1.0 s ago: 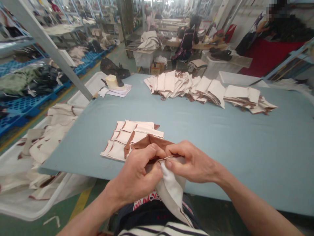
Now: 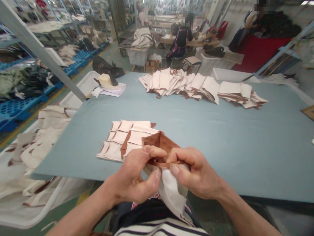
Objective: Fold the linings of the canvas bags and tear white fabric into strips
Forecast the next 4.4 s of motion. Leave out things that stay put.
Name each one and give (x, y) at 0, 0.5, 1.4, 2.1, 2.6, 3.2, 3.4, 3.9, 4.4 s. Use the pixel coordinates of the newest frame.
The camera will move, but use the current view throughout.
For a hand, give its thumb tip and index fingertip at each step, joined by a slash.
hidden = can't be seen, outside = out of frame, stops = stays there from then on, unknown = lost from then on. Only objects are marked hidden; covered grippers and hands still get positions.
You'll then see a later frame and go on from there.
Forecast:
cream canvas bag with brown lining: (168, 178) (162, 175) (155, 172) (150, 173) (155, 175) (159, 180) (158, 180) (157, 176) (162, 172)
left hand: (156, 170)/(166, 161) (164, 169)/(152, 177) (147, 166)/(142, 170) (147, 159)/(139, 165) (158, 164)/(142, 173) (155, 173)/(148, 182) (152, 173)/(142, 182) (149, 180)/(133, 179) (163, 169)/(146, 166)
right hand: (170, 168)/(176, 175) (171, 170)/(173, 179) (166, 166)/(162, 173) (150, 159)/(165, 170) (156, 163)/(168, 175) (167, 171)/(167, 182) (165, 171)/(161, 179) (171, 172)/(165, 180) (165, 160)/(176, 173)

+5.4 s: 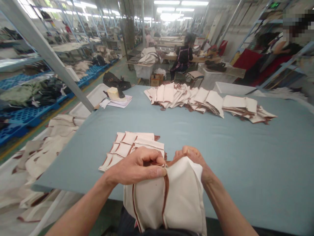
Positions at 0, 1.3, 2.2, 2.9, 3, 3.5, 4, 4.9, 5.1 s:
cream canvas bag with brown lining: (166, 193) (159, 195) (171, 194) (174, 191) (172, 192) (164, 197) (159, 196) (159, 193) (151, 193)
left hand: (168, 172)/(157, 173) (159, 175)/(151, 181) (160, 179)/(162, 183) (161, 173)/(168, 175) (159, 174)/(163, 180) (171, 189)/(157, 194) (163, 187)/(155, 194) (147, 154)/(138, 170) (155, 161)/(149, 177)
right hand: (187, 150)/(188, 161) (159, 175)/(166, 179) (167, 185)/(172, 184) (175, 172)/(177, 182) (170, 173)/(174, 185) (166, 192)/(176, 199) (167, 184)/(170, 193) (179, 164)/(185, 173) (173, 156)/(175, 164)

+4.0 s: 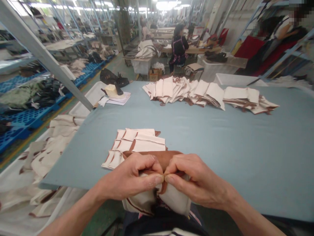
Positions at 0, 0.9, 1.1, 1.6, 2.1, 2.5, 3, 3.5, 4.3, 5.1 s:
cream canvas bag with brown lining: (159, 189) (160, 186) (151, 186) (154, 186) (150, 184) (150, 189) (149, 200) (150, 199) (160, 187) (162, 184)
left hand: (163, 180)/(155, 187) (145, 148)/(137, 165) (153, 154)/(148, 171) (161, 168)/(150, 171) (155, 165)/(153, 171) (157, 167)/(157, 172) (162, 183)/(153, 182) (147, 176)/(152, 182) (159, 171)/(161, 177) (160, 169)/(164, 172)
right hand: (167, 177)/(170, 186) (178, 157)/(185, 166) (173, 149)/(176, 157) (169, 149)/(172, 157) (167, 161)/(170, 160) (157, 167)/(169, 169) (159, 183)/(171, 183) (164, 176)/(162, 183) (169, 174)/(176, 178) (167, 167)/(178, 181)

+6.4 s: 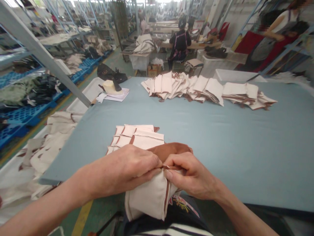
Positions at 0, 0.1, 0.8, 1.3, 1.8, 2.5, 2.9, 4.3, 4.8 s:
cream canvas bag with brown lining: (155, 185) (154, 186) (156, 186) (156, 188) (156, 190) (160, 192) (158, 189) (158, 180) (163, 180)
right hand: (165, 173)/(169, 180) (165, 173)/(169, 180) (166, 170)/(171, 178) (166, 176)/(169, 183) (168, 177)/(173, 184) (166, 180)/(163, 180) (164, 175)/(170, 184) (165, 170)/(172, 176) (169, 176)/(171, 180)

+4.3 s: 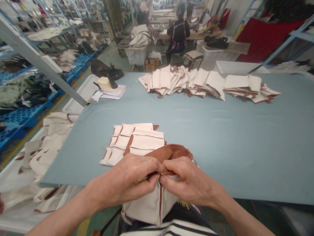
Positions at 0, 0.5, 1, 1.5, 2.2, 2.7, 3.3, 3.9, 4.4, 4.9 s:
cream canvas bag with brown lining: (157, 190) (163, 191) (162, 191) (160, 193) (157, 191) (158, 185) (162, 188) (149, 196) (167, 201) (164, 186)
left hand: (153, 172)/(159, 180) (162, 187)/(167, 185) (157, 187)/(163, 189) (155, 183)/(155, 193) (154, 185)/(155, 193) (155, 181)/(148, 193) (162, 161)/(156, 173) (168, 172)/(153, 181) (172, 179)/(156, 185) (165, 155)/(159, 165)
right hand: (165, 177)/(173, 184) (170, 186)/(172, 189) (163, 179)/(174, 188) (160, 186)/(173, 191) (164, 191)/(173, 198) (164, 182)/(174, 190) (177, 173)/(180, 183) (172, 172)/(177, 185) (183, 179)/(187, 190) (172, 158)/(182, 166)

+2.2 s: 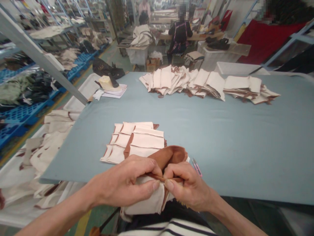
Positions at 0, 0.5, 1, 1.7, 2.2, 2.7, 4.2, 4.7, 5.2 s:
cream canvas bag with brown lining: (157, 184) (158, 178) (162, 179) (150, 185) (167, 188) (164, 177) (137, 135) (141, 144) (139, 163)
left hand: (154, 178)/(155, 186) (155, 174)/(148, 185) (162, 153)/(156, 166) (168, 163)/(154, 172) (172, 166)/(157, 175) (165, 148)/(159, 158) (119, 120)/(113, 131) (122, 129)/(123, 130) (131, 146)/(138, 140)
right hand: (163, 184)/(172, 191) (164, 176)/(173, 183) (176, 164)/(179, 176) (172, 164)/(177, 176) (182, 167)/(186, 180) (172, 151)/(181, 160) (181, 138)/(179, 145) (165, 150)/(168, 137) (150, 164)/(150, 172)

